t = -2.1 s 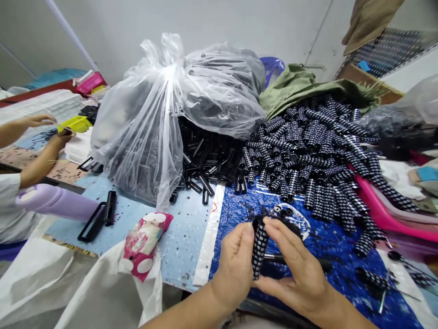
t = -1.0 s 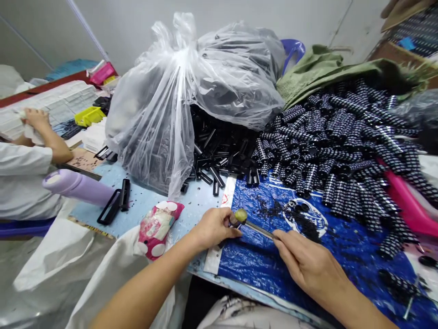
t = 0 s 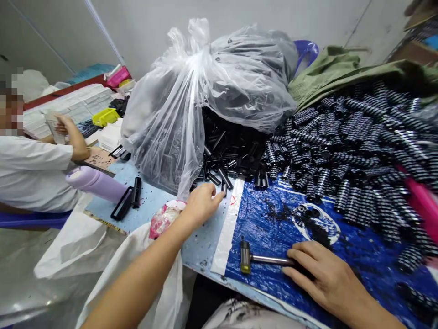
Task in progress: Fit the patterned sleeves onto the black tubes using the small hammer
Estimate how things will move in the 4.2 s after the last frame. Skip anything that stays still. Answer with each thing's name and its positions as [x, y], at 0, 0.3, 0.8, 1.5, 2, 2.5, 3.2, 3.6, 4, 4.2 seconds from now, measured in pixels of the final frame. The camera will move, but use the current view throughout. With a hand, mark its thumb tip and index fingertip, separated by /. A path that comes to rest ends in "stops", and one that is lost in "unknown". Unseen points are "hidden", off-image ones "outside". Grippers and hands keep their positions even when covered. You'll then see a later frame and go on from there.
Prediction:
small hammer with yellow tip: [290, 262] [310, 258] [310, 258] [310, 258] [310, 258] [310, 258] [310, 258] [302, 256] [288, 240] [278, 262]
black-and-white patterned sleeve: hidden hidden hidden [305, 239] [317, 237] [292, 239] [286, 248] [232, 227] [236, 226] [235, 232]
black plastic tube: hidden [224, 184] [224, 182] [252, 222] [276, 213] [275, 235] [282, 236] [238, 223] [241, 226] [242, 228]
black plastic tube: hidden [234, 188] [280, 192] stops
left hand: [221, 193]/[214, 199] [218, 189]/[217, 190] [217, 190]/[219, 182] [255, 211]/[251, 210] [299, 212]/[291, 215] [298, 244]/[283, 250] [300, 234]/[289, 237] [242, 229]/[240, 224] [248, 240]/[236, 232] [248, 244]/[234, 228]
right hand: [285, 268]/[284, 257] [345, 207]/[347, 204] [341, 198]/[349, 195] [307, 210]/[289, 219] [328, 209]/[305, 213] [285, 266]/[311, 221] [280, 261]/[303, 224] [304, 264]/[298, 254] [288, 246]/[280, 237] [282, 268]/[270, 252]

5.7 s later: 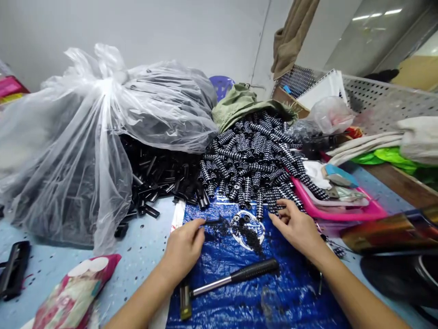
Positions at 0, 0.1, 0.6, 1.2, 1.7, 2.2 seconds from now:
small hammer with yellow tip: [231, 280] [231, 280] [231, 280] [231, 280] [231, 280] [231, 292]
black plastic tube: [209, 222] [188, 230] [200, 262] [216, 264] [221, 266] [181, 259]
black-and-white patterned sleeve: hidden hidden [259, 257] [230, 262] [226, 281] [177, 269]
left hand: [203, 228]/[208, 224] [190, 229]/[195, 230] [210, 246]/[208, 239] [231, 266]/[227, 275] [228, 260]/[231, 264] [192, 259]/[193, 255]
right hand: [272, 215]/[277, 205] [277, 220]/[280, 207] [260, 226]/[243, 231] [229, 305]/[237, 244] [220, 308]/[236, 258] [236, 288]/[230, 277]

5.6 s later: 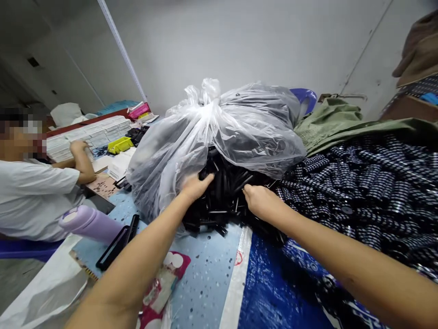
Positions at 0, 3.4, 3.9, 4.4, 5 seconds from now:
white woven sack: [116, 306] outside outside hidden hidden
left hand: [212, 174]/[207, 170] outside outside unknown

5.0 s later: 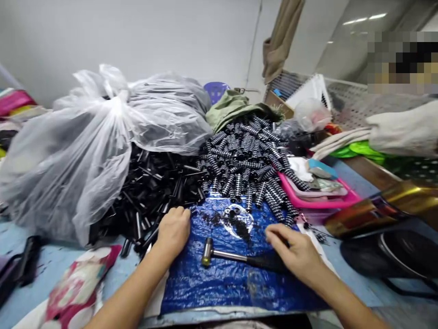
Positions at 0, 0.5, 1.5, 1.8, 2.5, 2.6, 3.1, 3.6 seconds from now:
small hammer with yellow tip: [246, 260] [246, 260] [246, 260] [246, 260] [246, 260] [246, 260] [247, 263] [220, 261]
black plastic tube: hidden [164, 258] [203, 243] [208, 246] [199, 260] [199, 264] [182, 255] hidden
black-and-white patterned sleeve: hidden [275, 204] [240, 242] [220, 235] [203, 271] [203, 271] [175, 265] hidden
left hand: [187, 217]/[189, 221] [170, 257]/[166, 254] [215, 240]/[215, 251] [227, 247]/[222, 255] [201, 247]/[208, 254] [201, 251]/[207, 257] [187, 258]/[186, 254] unknown
right hand: [264, 236]/[261, 238] [274, 207]/[276, 201] [241, 217]/[226, 221] [222, 260]/[227, 212] [207, 290]/[206, 251] [207, 294]/[206, 249] [241, 269]/[240, 259] [215, 271]/[207, 260]

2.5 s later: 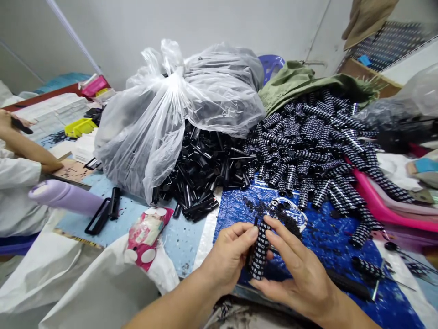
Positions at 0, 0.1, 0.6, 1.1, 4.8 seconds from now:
small hammer with yellow tip: [301, 268] [301, 268] [293, 256] [267, 246] [254, 273]
black plastic tube: [255, 239] [254, 243] [226, 229] hidden hidden
black-and-white patterned sleeve: [259, 251] [259, 251] [220, 236] hidden hidden
left hand: [260, 228]/[261, 236] [259, 232]/[261, 239] [231, 233]/[230, 229] unknown
right hand: [259, 269]/[271, 233] [258, 272]/[270, 232] [291, 261]/[289, 250] [267, 254]/[258, 241] [275, 226]/[259, 229]

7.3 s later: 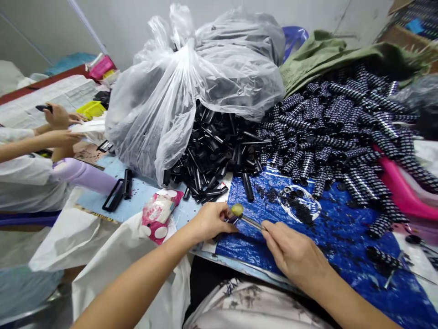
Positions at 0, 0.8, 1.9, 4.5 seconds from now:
small hammer with yellow tip: [267, 230] [293, 233] [306, 234] hidden
black plastic tube: hidden hidden [269, 210] [235, 219]
black-and-white patterned sleeve: hidden hidden [332, 203] [229, 223]
left hand: [238, 230]/[227, 222] [212, 247]/[203, 238] [281, 201]/[274, 202] [247, 229]/[238, 224]
right hand: [269, 235]/[260, 224] [281, 230]/[278, 229] [370, 188]/[337, 191] unknown

